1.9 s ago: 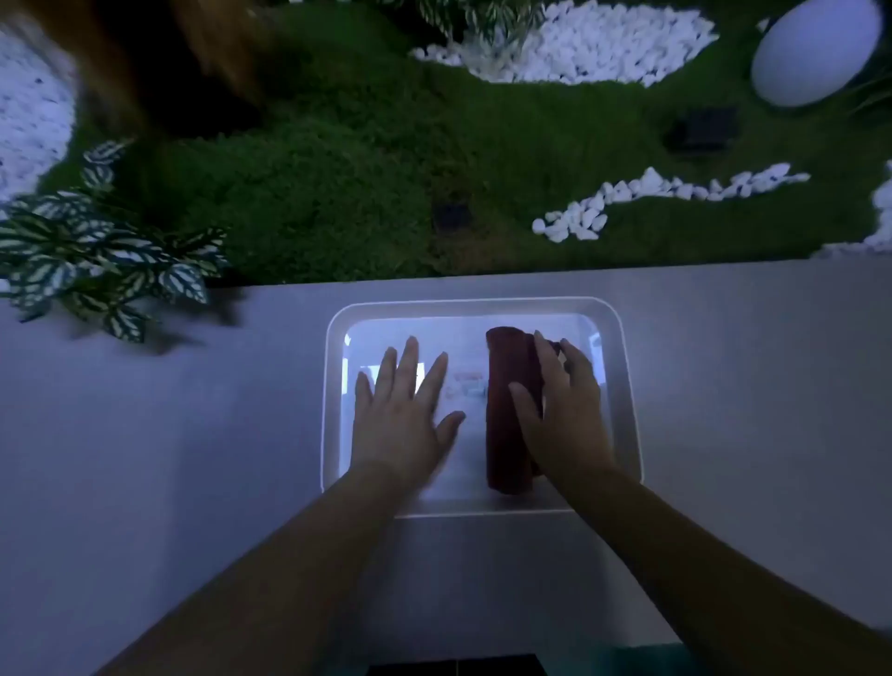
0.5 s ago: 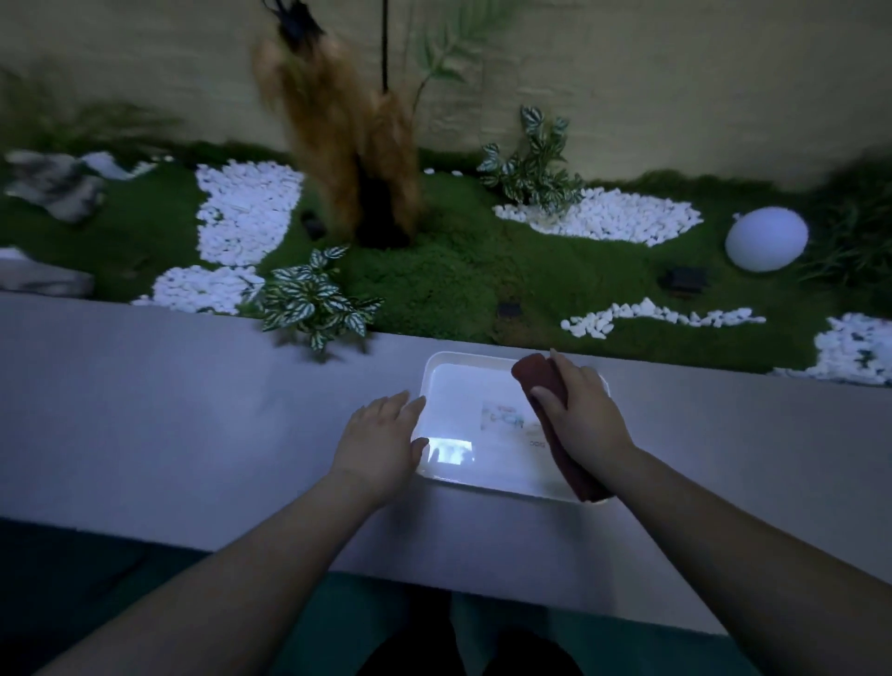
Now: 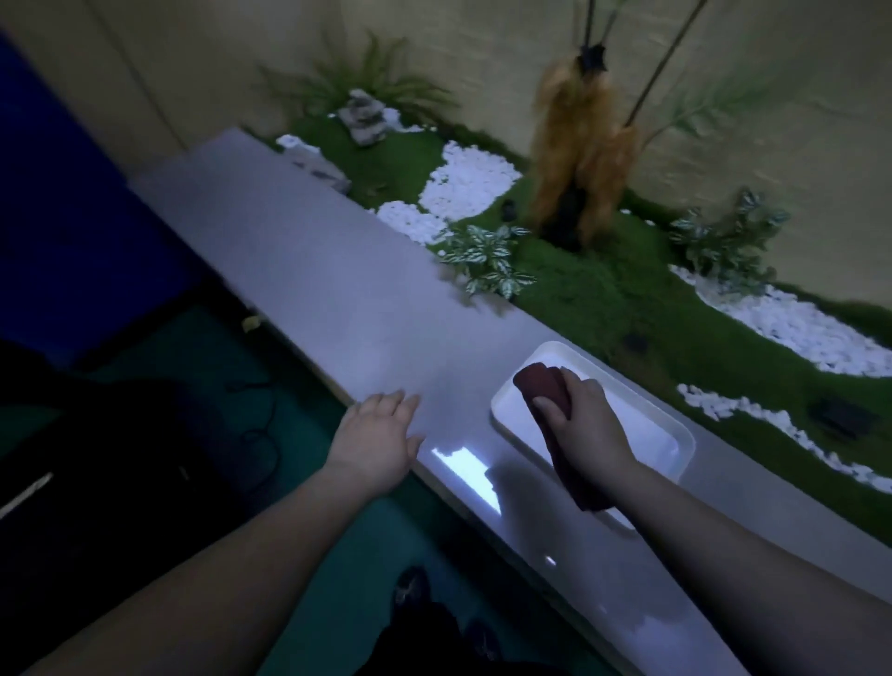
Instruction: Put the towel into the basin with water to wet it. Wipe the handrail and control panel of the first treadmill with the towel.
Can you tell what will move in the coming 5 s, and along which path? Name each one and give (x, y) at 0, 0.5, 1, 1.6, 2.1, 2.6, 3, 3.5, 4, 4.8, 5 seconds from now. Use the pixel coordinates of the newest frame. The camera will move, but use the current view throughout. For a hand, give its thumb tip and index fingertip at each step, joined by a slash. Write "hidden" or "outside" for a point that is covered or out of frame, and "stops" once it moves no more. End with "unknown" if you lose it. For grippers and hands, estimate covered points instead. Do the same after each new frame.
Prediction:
reddish-brown folded towel: (560, 438) (327, 517) outside hidden outside hidden hidden hidden hidden hidden hidden
left hand: (423, 427)/(416, 384) (144, 608)/(116, 552) outside unknown
right hand: (537, 396)/(543, 378) (282, 482)/(297, 431) outside unknown

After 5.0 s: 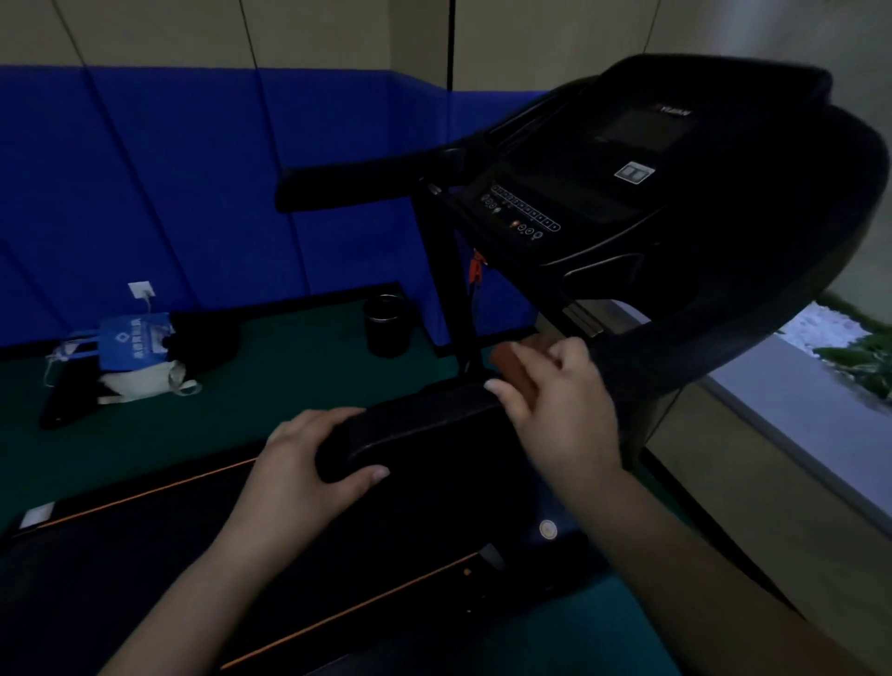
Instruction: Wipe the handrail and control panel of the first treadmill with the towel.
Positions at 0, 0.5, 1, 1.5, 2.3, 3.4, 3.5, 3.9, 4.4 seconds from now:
reddish-brown folded towel: (523, 367) (499, 375) (515, 366) (441, 384) (316, 457) (508, 369) (534, 361) (660, 318) (591, 356)
left hand: (383, 477)/(373, 413) (382, 474)/(371, 417) (369, 487)/(370, 413) (352, 496)/(362, 416) (325, 510)/(339, 450) (430, 444)/(441, 384) (446, 438)/(457, 379) (487, 425)/(510, 362) (503, 421)/(528, 357)
right hand: (494, 378)/(514, 343) (490, 385)/(500, 355) (498, 372)/(512, 343) (422, 390)/(441, 358) (286, 476)/(307, 443) (489, 371)/(504, 342) (516, 363)/(530, 335) (643, 319)/(655, 297) (574, 355)/(585, 331)

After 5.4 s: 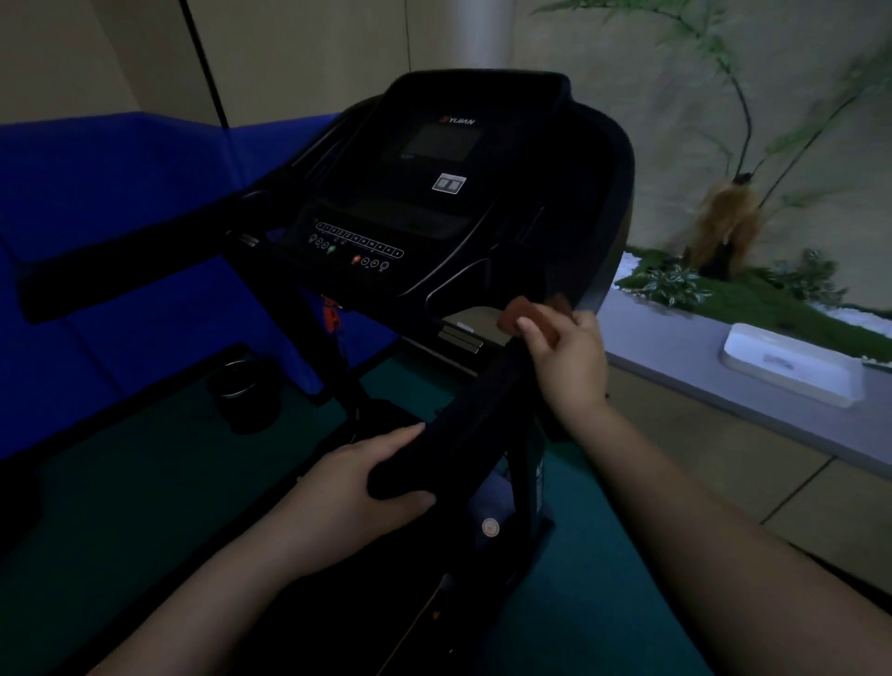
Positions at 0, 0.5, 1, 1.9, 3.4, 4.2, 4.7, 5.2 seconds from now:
reddish-brown folded towel: (535, 322) (478, 463) (444, 519) (346, 610) (527, 416) (548, 372) (549, 365) (459, 355)
left hand: (434, 498)/(432, 416) (361, 528)/(388, 472) (351, 513)/(389, 472) (340, 521)/(385, 474) (475, 400)/(506, 365) (482, 397)/(514, 354) (480, 396)/(511, 355) (430, 291)/(458, 265)
right hand: (522, 318)/(530, 301) (479, 460)/(499, 434) (453, 504)/(465, 477) (356, 581)/(378, 546) (540, 392)/(541, 382) (550, 357)/(559, 341) (547, 356)/(555, 341) (473, 316)/(503, 292)

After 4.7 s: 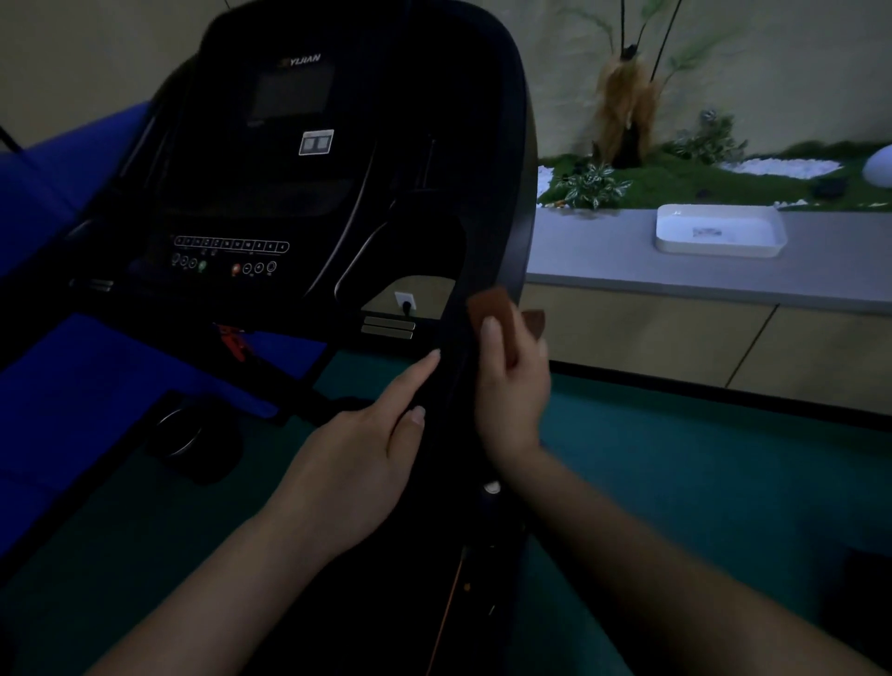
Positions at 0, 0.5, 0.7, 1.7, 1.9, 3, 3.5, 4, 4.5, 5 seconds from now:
reddish-brown folded towel: (496, 329) (371, 379) (281, 446) (413, 373) (395, 413) (362, 455) (366, 467) (338, 516) (314, 571) (284, 627)
left hand: (425, 405)/(446, 340) (290, 309)/(325, 253) (237, 342)/(239, 311) (405, 378)/(420, 354) (389, 423)/(401, 397) (376, 452)/(366, 434) (360, 456)/(378, 435) (331, 513)/(350, 480) (303, 574)/(332, 534) (273, 624)/(301, 588)
right hand: (491, 320)/(495, 298) (372, 319)/(403, 271) (307, 393)/(298, 374) (412, 404)/(432, 358) (419, 406)/(431, 359) (407, 408)/(431, 367) (382, 462)/(410, 401) (381, 474)/(403, 414) (348, 526)/(394, 447) (346, 541)/(399, 454)

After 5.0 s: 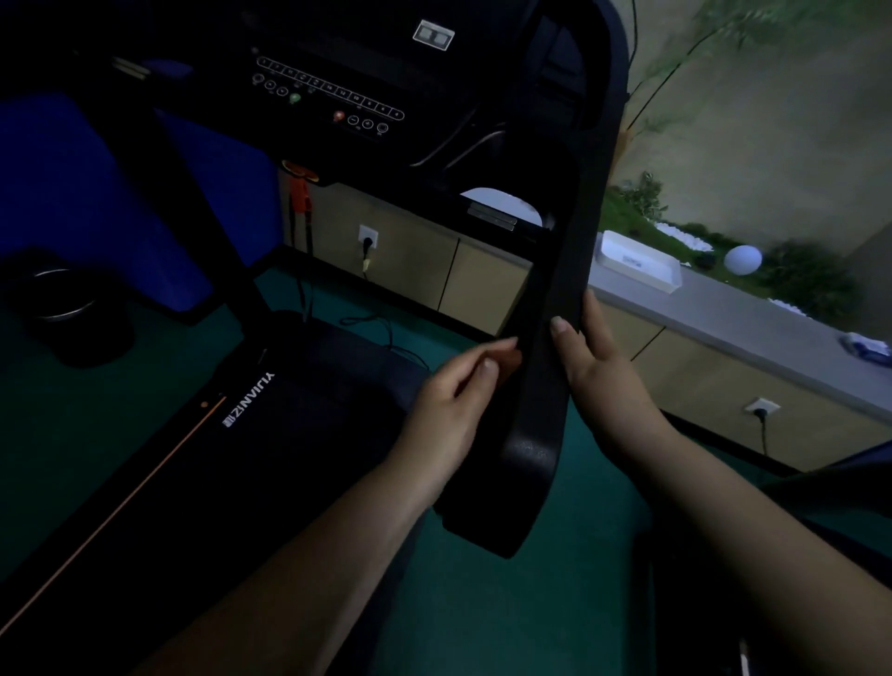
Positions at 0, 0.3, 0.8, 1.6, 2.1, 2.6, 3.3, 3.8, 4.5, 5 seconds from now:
reddish-brown folded towel: (499, 365) (500, 370) (489, 412) (505, 499) (517, 516) (542, 447) (550, 304) (496, 219) (463, 189) (504, 202)
left hand: (493, 361)/(520, 340) (494, 358)/(519, 343) (477, 392)/(511, 370) (511, 513)/(523, 467) (534, 522)/(549, 481) (548, 451)/(551, 401) (558, 288)/(574, 262) (499, 191)/(502, 164) (470, 184)/(465, 172) (505, 198)/(503, 181)
right hand: (554, 317)/(581, 277) (551, 336)/(567, 301) (558, 353)/(564, 314) (556, 347)/(570, 320) (552, 346)/(570, 320) (557, 348)/(573, 320) (585, 268)/(590, 248) (592, 233)/(606, 200) (566, 185)/(555, 195) (564, 180)/(554, 196)

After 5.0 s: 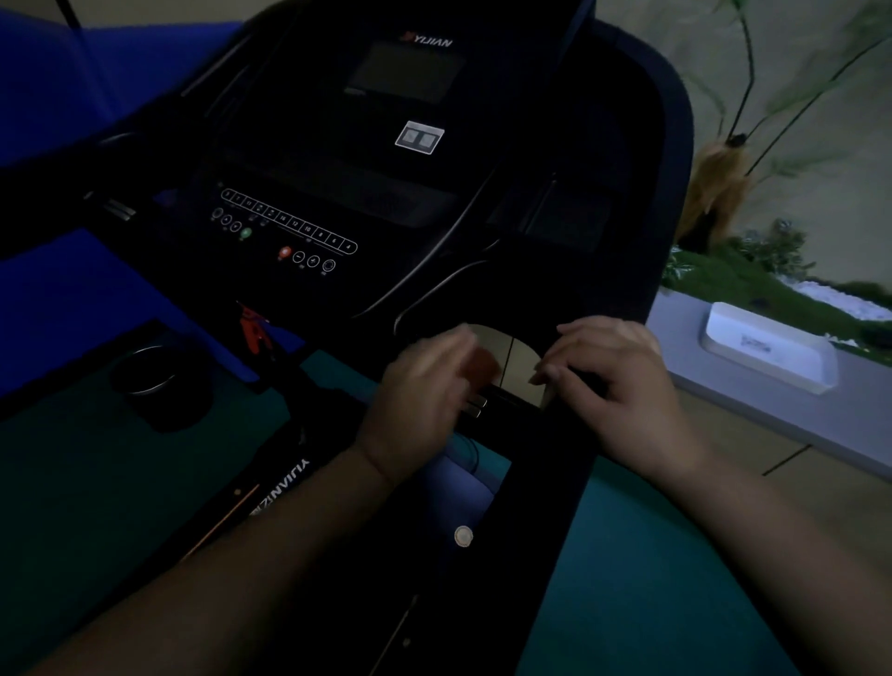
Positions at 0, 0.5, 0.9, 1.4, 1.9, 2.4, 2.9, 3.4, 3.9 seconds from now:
reddish-brown folded towel: (471, 371) (516, 401) (521, 404) (470, 382) (440, 368) (486, 384) (523, 410) (504, 396) (454, 368)
left hand: (467, 371)/(475, 337) (512, 396)/(521, 380) (517, 401)/(528, 379) (454, 386)/(469, 352) (428, 366)/(439, 336) (474, 396)/(483, 366) (514, 415)/(534, 386) (476, 401)/(498, 371) (441, 375)/(460, 346)
right hand: (547, 361)/(539, 376) (573, 355)/(555, 368) (577, 363)/(561, 372) stops

